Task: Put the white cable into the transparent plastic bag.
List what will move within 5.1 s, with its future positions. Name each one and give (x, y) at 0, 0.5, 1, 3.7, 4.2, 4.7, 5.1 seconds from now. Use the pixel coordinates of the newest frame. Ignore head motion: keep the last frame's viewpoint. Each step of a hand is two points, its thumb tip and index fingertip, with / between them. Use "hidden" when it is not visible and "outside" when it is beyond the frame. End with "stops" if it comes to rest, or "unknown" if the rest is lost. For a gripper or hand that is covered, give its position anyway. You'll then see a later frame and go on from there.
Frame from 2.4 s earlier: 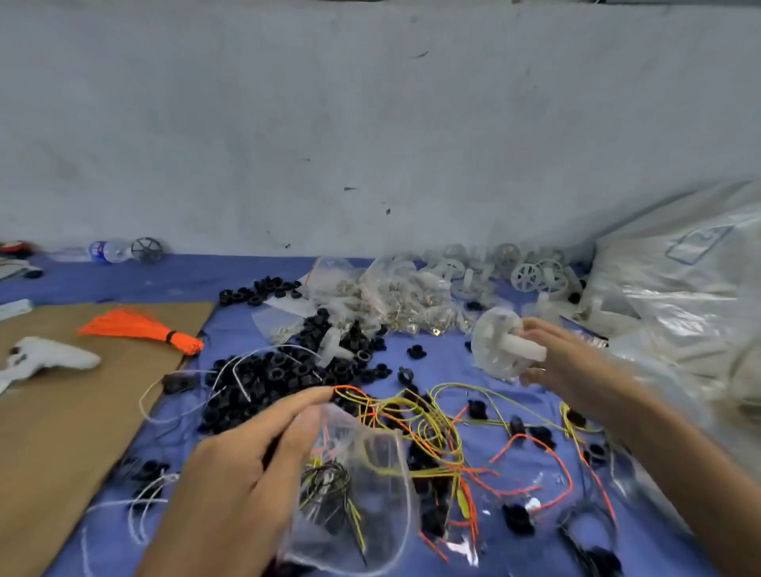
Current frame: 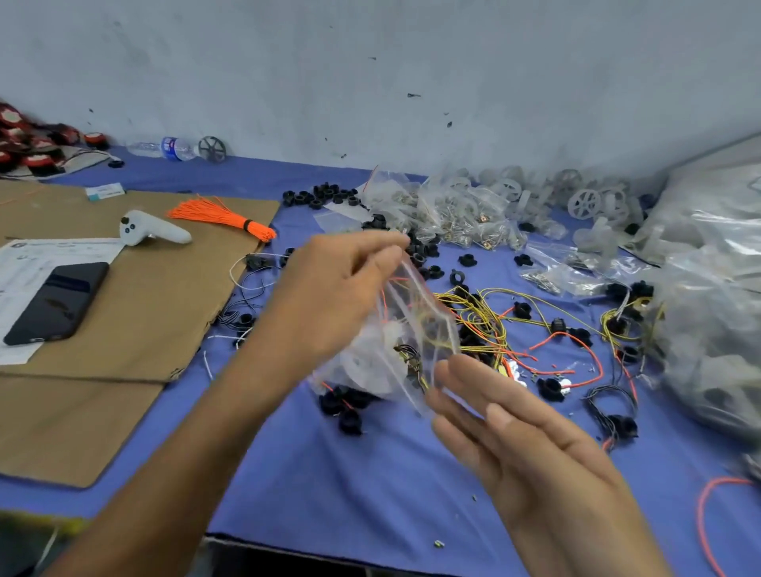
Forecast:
clear zip bag with red seal: (386, 339) (307, 295) (318, 292) (389, 336) (370, 355) (364, 364) (386, 363)
bunch of black wires: (408, 357) hidden hidden (394, 336) hidden hidden hidden
white plastic wheel with shaft: (366, 363) (305, 321) (320, 323) (356, 366) (356, 375) (342, 382) (377, 366)
black plastic cap: hidden (435, 396) (433, 393) hidden hidden hidden (360, 380)
small clear bag of screws: (565, 271) (565, 271) (565, 271) (536, 261) hidden hidden hidden
left hand: (399, 244)/(416, 235) (237, 264)/(250, 244) (279, 213)/(290, 216) (394, 250)/(414, 248) (396, 259)/(418, 259) (396, 275)/(413, 270) (389, 314)/(392, 275)
right hand: (469, 430)/(451, 362) (594, 500)/(577, 465) (434, 394)/(426, 388) (601, 240)/(549, 254) (397, 333)/(400, 350) (361, 336)/(355, 317) (411, 331)/(427, 301)

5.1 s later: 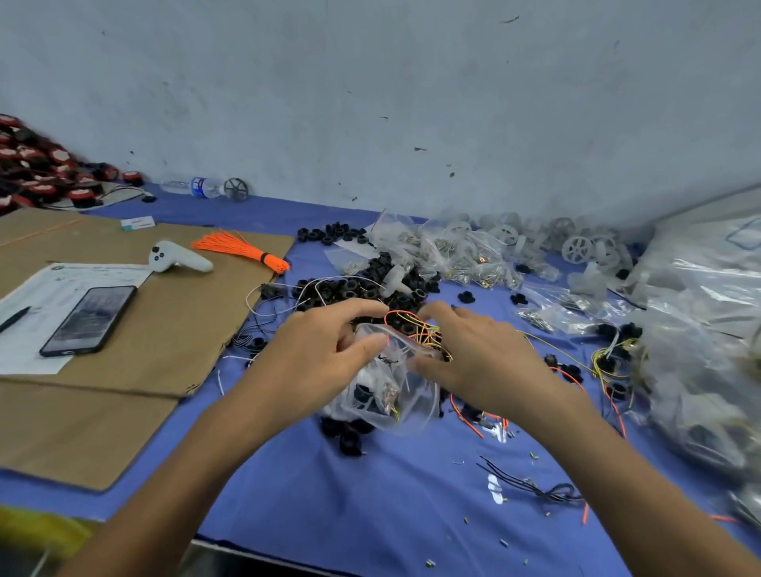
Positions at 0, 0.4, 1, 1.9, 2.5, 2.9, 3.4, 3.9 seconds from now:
clear zip bag with red seal: (386, 381) (370, 342) (410, 237) (445, 369) (448, 378) (447, 381) stops
white plastic wheel with shaft: (378, 383) (358, 367) (382, 286) (436, 399) (439, 401) (436, 403) stops
black plastic cap: (363, 394) (380, 351) (406, 284) (456, 392) (460, 397) (458, 399) stops
left hand: (390, 336)/(394, 303) (344, 359)/(335, 361) (377, 149)/(374, 155) (403, 291)/(401, 293) (416, 294)/(418, 295) (419, 294)/(424, 298) (422, 297)/(423, 297) (439, 304)/(437, 303)
right hand: (409, 354)/(424, 329) (413, 303)/(407, 314) (509, 160)/(515, 169) (446, 266)/(446, 256) (428, 296)/(428, 296) (424, 300)/(437, 301) (439, 304)/(451, 304) (438, 307)/(451, 306)

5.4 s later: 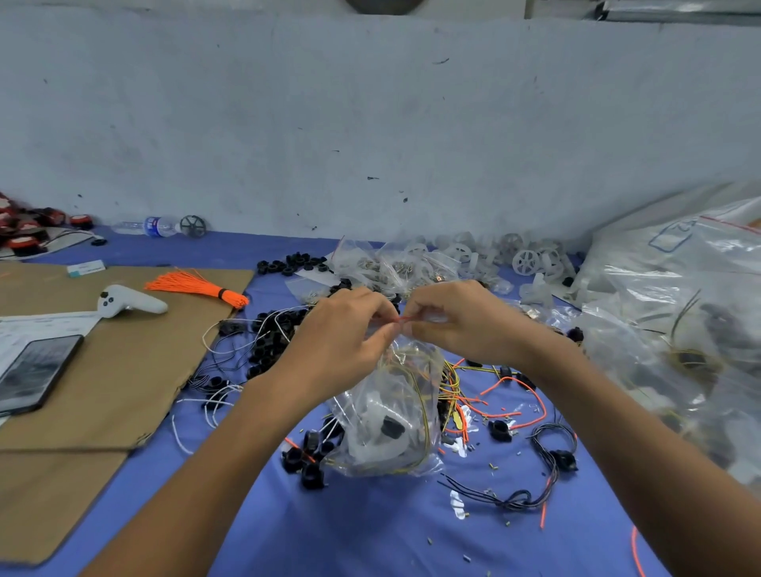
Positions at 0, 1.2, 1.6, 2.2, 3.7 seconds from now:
clear zip bag with red seal: (386, 407) (392, 400) (401, 398) hidden hidden
white plastic wheel with shaft: (378, 433) (379, 432) (400, 433) hidden hidden
left hand: (400, 325)/(397, 319) (329, 335)/(327, 338) (332, 347)/(325, 344) unknown
right hand: (401, 327)/(408, 327) (463, 332)/(468, 339) (468, 353)/(471, 352) unknown

